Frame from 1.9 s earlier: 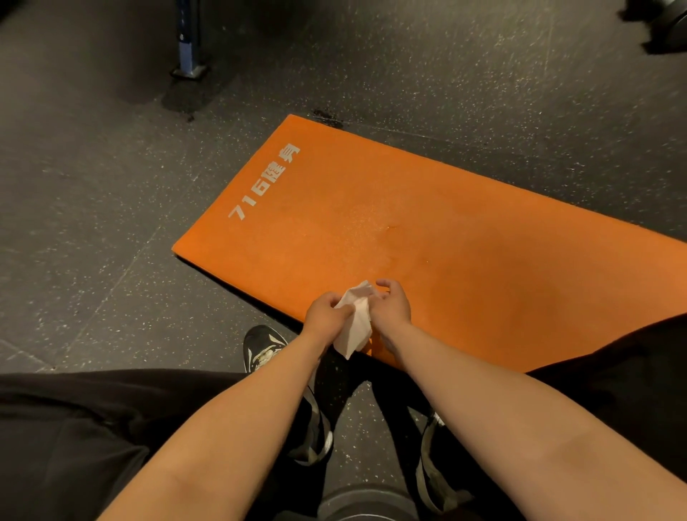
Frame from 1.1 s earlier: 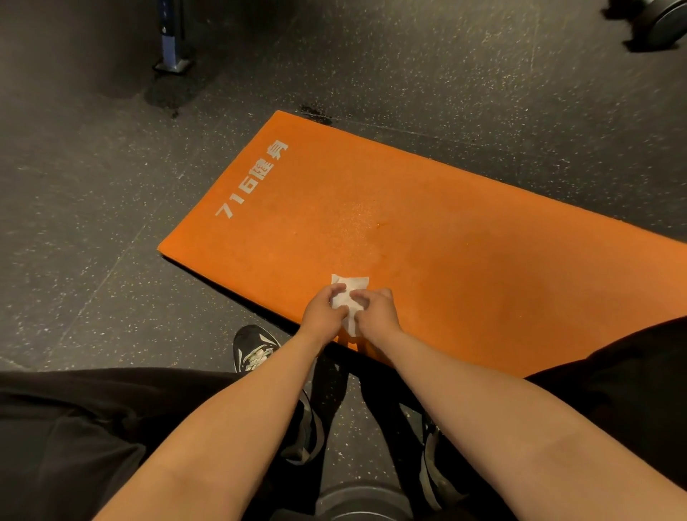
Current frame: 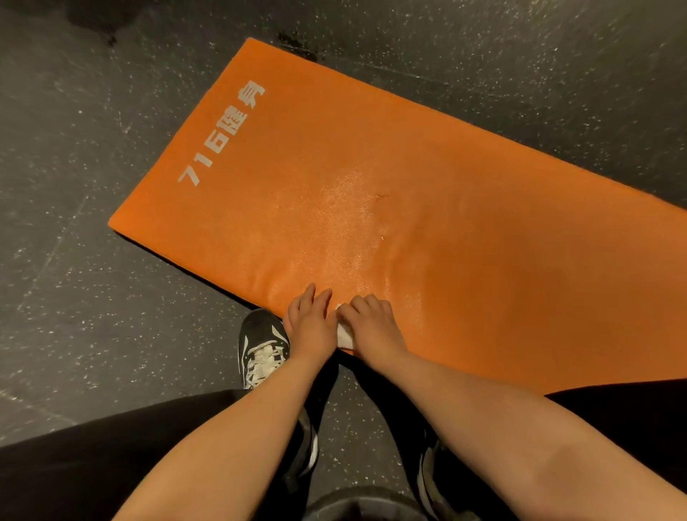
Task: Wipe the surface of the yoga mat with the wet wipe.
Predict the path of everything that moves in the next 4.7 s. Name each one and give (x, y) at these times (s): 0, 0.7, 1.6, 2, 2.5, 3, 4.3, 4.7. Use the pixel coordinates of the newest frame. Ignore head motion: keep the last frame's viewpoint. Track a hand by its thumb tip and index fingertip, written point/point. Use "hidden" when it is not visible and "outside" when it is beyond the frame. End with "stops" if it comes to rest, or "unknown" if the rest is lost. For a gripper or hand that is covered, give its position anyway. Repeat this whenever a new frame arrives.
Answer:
white wet wipe: (345, 332) (362, 279) (362, 303) (356, 301) (382, 249) (377, 262) (369, 283) (361, 306)
left hand: (332, 308)/(329, 290) (324, 316)/(320, 295) (328, 329)/(320, 304) (336, 317)/(338, 297) (354, 273)/(357, 252) (360, 280)/(361, 260) (353, 290)/(355, 270) (349, 326)/(351, 301)
right hand: (350, 329)/(342, 317) (377, 299)/(366, 263) (366, 317)/(364, 292) (361, 316)/(360, 289) (380, 265)/(388, 240) (371, 280)/(380, 254) (366, 300)/(370, 276) (360, 323)/(363, 297)

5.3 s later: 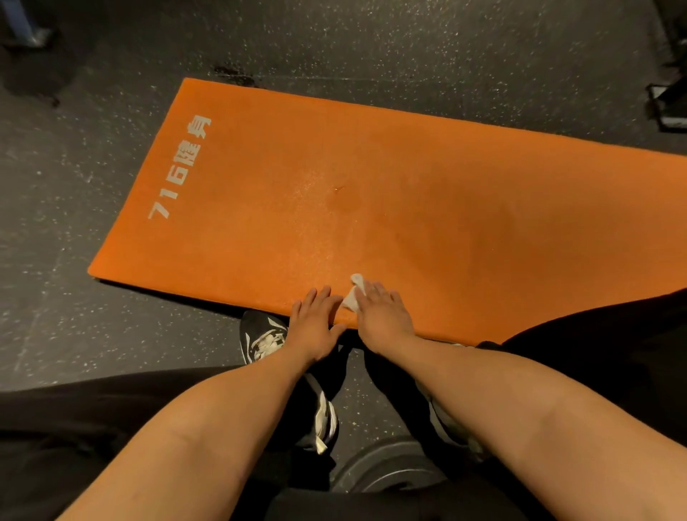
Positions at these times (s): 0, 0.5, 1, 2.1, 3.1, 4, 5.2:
white wet wipe: (354, 293) (359, 298) (360, 303) (369, 258) (348, 216) (351, 194) (326, 202)
left hand: (345, 322)/(340, 295) (342, 316)/(340, 316) (342, 315)/(337, 318) (348, 282)/(347, 264) (342, 232)/(341, 212) (330, 225)/(325, 204) (328, 227)/(322, 204)
right hand: (360, 312)/(357, 284) (364, 312)/(361, 290) (365, 310)/(363, 302) (374, 270)/(374, 248) (347, 232)/(348, 208) (357, 214)/(356, 184) (330, 218)/(327, 195)

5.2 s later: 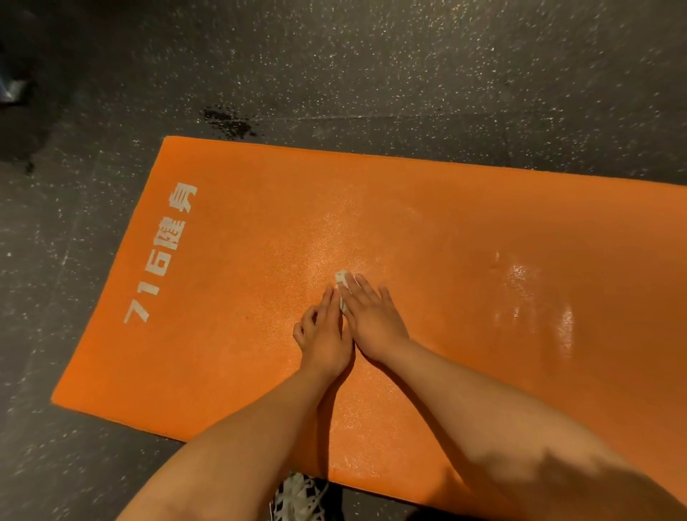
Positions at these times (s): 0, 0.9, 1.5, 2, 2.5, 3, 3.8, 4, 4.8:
white wet wipe: (342, 287) (376, 307) (417, 314) (397, 261) (359, 266) (370, 274) (394, 219) (389, 223) (380, 181)
left hand: (347, 320)/(337, 289) (350, 323)/(345, 294) (352, 328)/(346, 298) (333, 298)/(322, 272) (333, 298)/(323, 271) (338, 298)/(334, 268) (355, 255)/(352, 229) (353, 253)/(354, 230) (361, 209)/(356, 187)
right hand: (348, 308)/(344, 277) (392, 326)/(383, 291) (432, 339)/(425, 297) (398, 286)/(399, 249) (358, 293)/(350, 258) (365, 299)/(359, 264) (379, 237)/(388, 210) (396, 249)/(390, 213) (374, 209)/(371, 177)

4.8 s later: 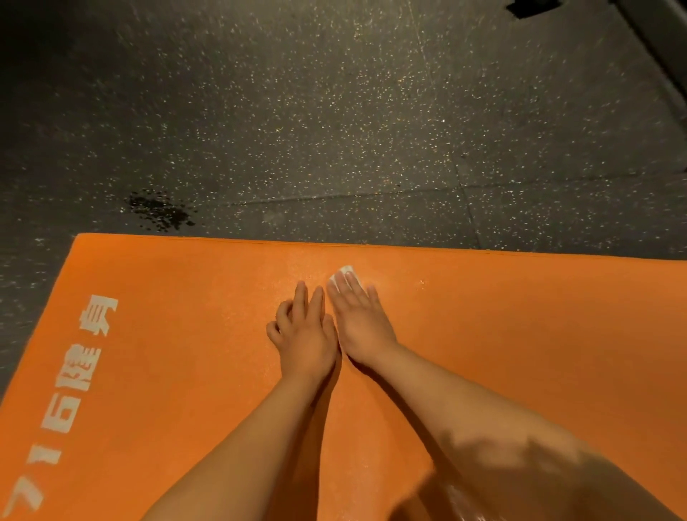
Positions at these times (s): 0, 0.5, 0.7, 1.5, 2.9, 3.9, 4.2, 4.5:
white wet wipe: (343, 278) (333, 253) (382, 248) (411, 269) (379, 506) outside outside outside
left hand: (324, 315)/(317, 287) (326, 298)/(321, 270) (345, 297)/(342, 268) (376, 313)/(373, 286) outside/(360, 493) outside outside outside
right hand: (339, 311)/(332, 275) (343, 274)/(329, 243) (382, 277)/(380, 239) (413, 295)/(417, 256) outside/(371, 484) outside outside outside

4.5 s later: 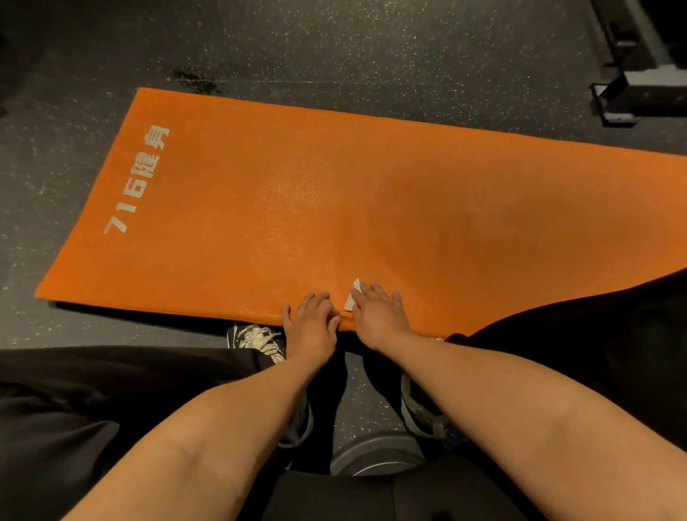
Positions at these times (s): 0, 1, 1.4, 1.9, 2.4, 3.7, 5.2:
white wet wipe: (354, 295) (302, 240) (316, 243) (316, 247) (316, 243) (297, 244) (345, 255)
left hand: (334, 317)/(335, 316) (299, 249)/(297, 236) (320, 261)/(317, 243) (316, 261)/(317, 246) (318, 267)/(316, 243) (297, 259)/(291, 237) (340, 273)/(341, 250)
right hand: (358, 304)/(354, 285) (296, 249)/(301, 238) (329, 251)/(327, 234) (329, 255)/(328, 234) (325, 264)/(327, 241) (322, 264)/(317, 249) (361, 273)/(363, 255)

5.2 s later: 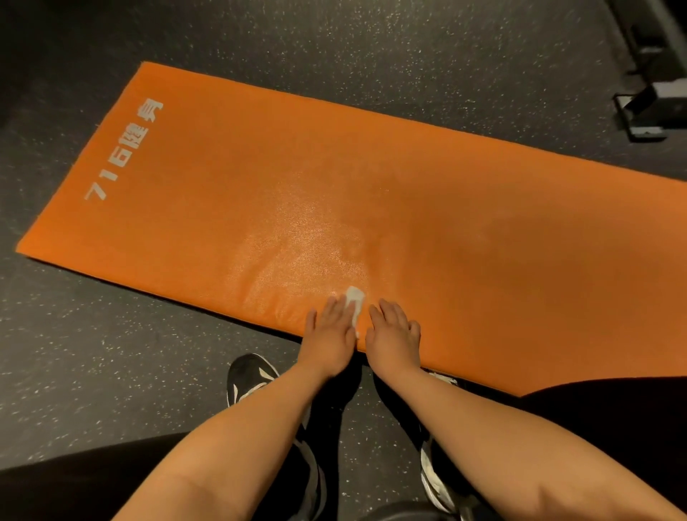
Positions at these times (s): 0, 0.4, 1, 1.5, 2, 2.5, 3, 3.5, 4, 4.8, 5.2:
white wet wipe: (353, 303) (351, 314) (368, 314) (384, 308) (374, 320) (382, 315) (385, 318) (370, 320) (385, 318) (365, 309) (352, 297)
left hand: (348, 324)/(349, 296) (352, 340)/(347, 310) (364, 341)/(366, 312) (382, 332)/(381, 306) (376, 351)/(375, 319) (372, 301)/(382, 316) (366, 289)/(366, 282) (359, 305)/(352, 274) (377, 312)/(378, 298) (348, 316)/(347, 296) (339, 318)/(338, 291)
right hand: (372, 325)/(374, 302) (370, 326)/(372, 305) (374, 335)/(380, 311) (393, 317)/(396, 297) (387, 336)/(386, 309) (388, 314)/(394, 293) (405, 330)/(394, 298) (391, 308)/(379, 303) (404, 302)/(397, 296) (390, 327)/(368, 296) (377, 315)/(348, 283)

